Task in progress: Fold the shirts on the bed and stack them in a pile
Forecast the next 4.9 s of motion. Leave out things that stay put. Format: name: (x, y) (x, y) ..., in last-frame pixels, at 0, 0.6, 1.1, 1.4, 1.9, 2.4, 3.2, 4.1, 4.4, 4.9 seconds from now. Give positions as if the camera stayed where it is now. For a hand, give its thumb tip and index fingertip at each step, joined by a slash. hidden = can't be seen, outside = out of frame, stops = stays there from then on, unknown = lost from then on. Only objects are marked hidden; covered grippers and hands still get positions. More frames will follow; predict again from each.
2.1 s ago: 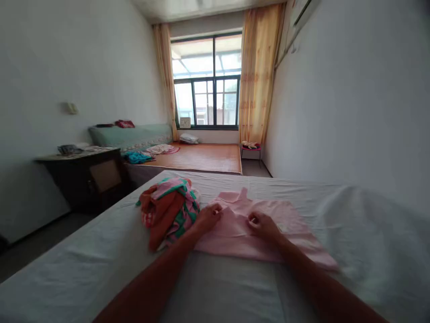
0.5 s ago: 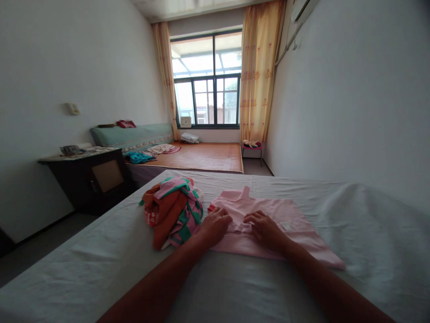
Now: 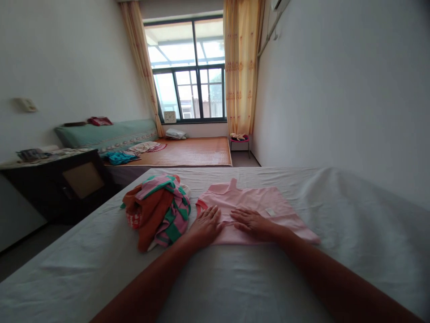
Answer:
light pink shirt: (252, 212) (247, 216) (246, 213) (251, 222) (250, 222) (248, 222) (251, 222) (249, 223) (247, 225) (252, 223)
left hand: (224, 225)/(221, 212) (214, 186)/(214, 184) (218, 178)/(220, 167) (210, 216)/(223, 203) (213, 217)/(218, 217) (212, 201)/(213, 203) (225, 217)/(230, 208) (213, 210)/(217, 211) (212, 218)/(215, 222) (232, 237)/(241, 226)
right hand: (237, 226)/(229, 216) (270, 188)/(267, 183) (274, 184)/(273, 182) (286, 203)/(283, 204) (289, 203)/(278, 200) (243, 206)/(241, 204) (245, 209)/(236, 210) (285, 206)/(283, 208) (295, 214)/(286, 212) (287, 211)/(295, 215)

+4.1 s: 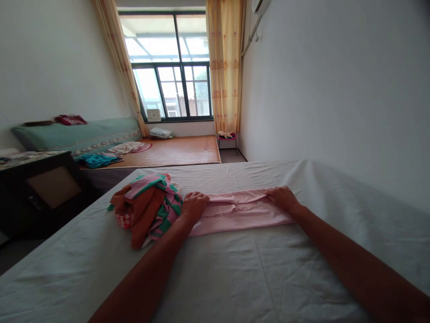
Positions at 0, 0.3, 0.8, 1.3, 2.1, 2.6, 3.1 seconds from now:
light pink shirt: (239, 212) (237, 213) (241, 212) (210, 216) (220, 215) (220, 203) (288, 193)
left hand: (206, 203)/(209, 203) (205, 210)/(208, 213) (224, 225)/(232, 215) (186, 187)/(192, 188) (211, 210)/(209, 201) (206, 201)/(207, 192) (199, 201)/(204, 193)
right hand: (269, 194)/(268, 196) (278, 200)/(270, 200) (271, 198)/(277, 201) (207, 193)/(211, 189) (226, 200)/(230, 191) (231, 185)/(232, 187) (316, 191)/(323, 182)

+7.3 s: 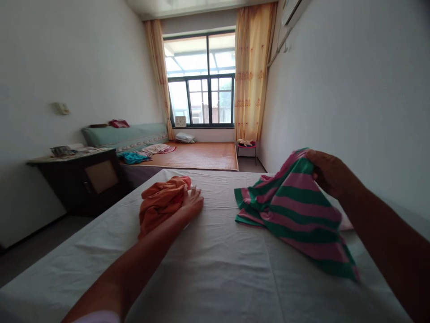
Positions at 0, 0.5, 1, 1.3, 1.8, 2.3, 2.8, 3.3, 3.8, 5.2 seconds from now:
green and pink striped shirt: (299, 208) (277, 210) (244, 144) (202, 214) (220, 215) (229, 216) (244, 231) (241, 209) stops
rust orange shirt: (161, 203) (138, 206) stops
red and white shirt: (187, 187) (170, 187) (168, 187) (171, 193) stops
left hand: (204, 202)/(208, 200) (168, 202)/(176, 198) (168, 204)/(176, 202) (169, 200)/(177, 197) (201, 207)/(203, 201) (194, 206)/(191, 211) (229, 208)/(227, 204) (199, 159)/(202, 160) (216, 207)/(219, 203) (204, 209)/(206, 209)
right hand: (306, 153)/(305, 161) (281, 165)/(281, 171) (245, 92)/(242, 102) (205, 180)/(203, 181) (249, 208)/(249, 199) (282, 231)/(277, 229) (268, 207)/(268, 203) (276, 169)/(278, 167) (273, 217)/(266, 212) (284, 218)/(284, 208)

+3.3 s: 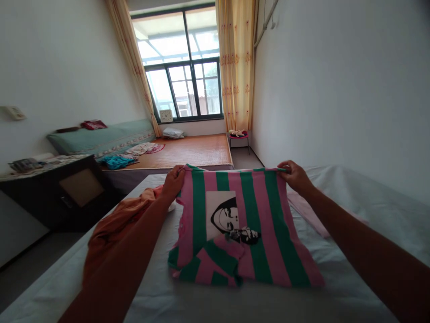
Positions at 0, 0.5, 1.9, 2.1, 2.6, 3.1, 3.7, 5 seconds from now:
left hand: (185, 169)/(189, 168) (211, 226)/(215, 217) (197, 230)/(199, 227) (198, 238)/(203, 240) (193, 244)/(199, 245) (201, 240)/(196, 242) (194, 243)/(203, 228) (199, 231)/(202, 216)
right hand: (277, 171)/(278, 168) (279, 233)/(270, 224) (290, 229)/(287, 214) (292, 230)/(289, 227) (295, 233)/(292, 232) (302, 244)/(302, 248) (306, 248)/(307, 251) (228, 206)/(227, 196)

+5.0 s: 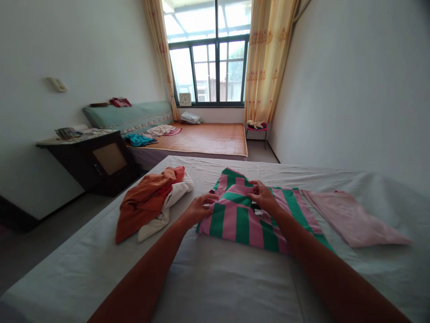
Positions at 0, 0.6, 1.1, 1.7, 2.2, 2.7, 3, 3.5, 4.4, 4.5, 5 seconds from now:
green and pink striped shirt: (252, 216) (256, 215) (260, 215) (259, 216) (263, 222) (256, 223) (254, 224) (262, 223) stops
left hand: (218, 214)/(220, 201) (215, 211)/(221, 200) (216, 198)/(221, 196) (236, 170)/(232, 170) (216, 214)/(222, 208) (215, 197)/(219, 198) (209, 221)/(214, 219) (215, 201)/(221, 200) (220, 198)/(219, 201) (219, 200)/(221, 193) (231, 223)/(238, 212)
right hand: (247, 195)/(246, 185) (249, 221)/(238, 217) (276, 204)/(268, 202) (295, 188)/(291, 186) (327, 227)/(313, 228) (252, 215)/(241, 199) (260, 213)/(247, 204) (245, 231)/(232, 221) (245, 197)/(246, 195) (247, 197)/(247, 191) (272, 223)/(265, 215)

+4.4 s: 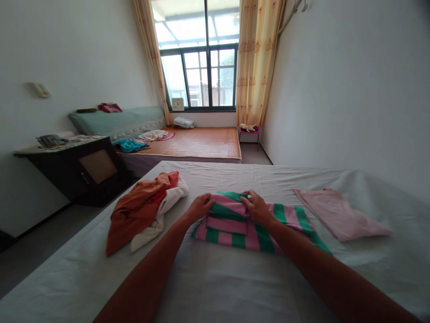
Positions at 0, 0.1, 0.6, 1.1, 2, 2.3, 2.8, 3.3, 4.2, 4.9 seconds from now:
green and pink striped shirt: (255, 225) (255, 225) (258, 224) (264, 225) (230, 226) (218, 227) (229, 222) (230, 222) hidden hidden
left hand: (216, 202)/(215, 205) (215, 204)/(216, 197) (227, 226)/(234, 214) (227, 219)/(234, 216) (202, 198)/(208, 195) (196, 194)/(201, 192) (222, 221)/(223, 207) (222, 219)/(224, 207) (218, 212)/(221, 206) (144, 189)/(144, 188)
right hand: (241, 199)/(241, 198) (242, 200)/(242, 193) (267, 224)/(260, 216) (311, 228)/(302, 225) (243, 201)/(247, 203) (213, 198)/(214, 199) (243, 206)/(246, 197) (234, 218)/(237, 213) unknown

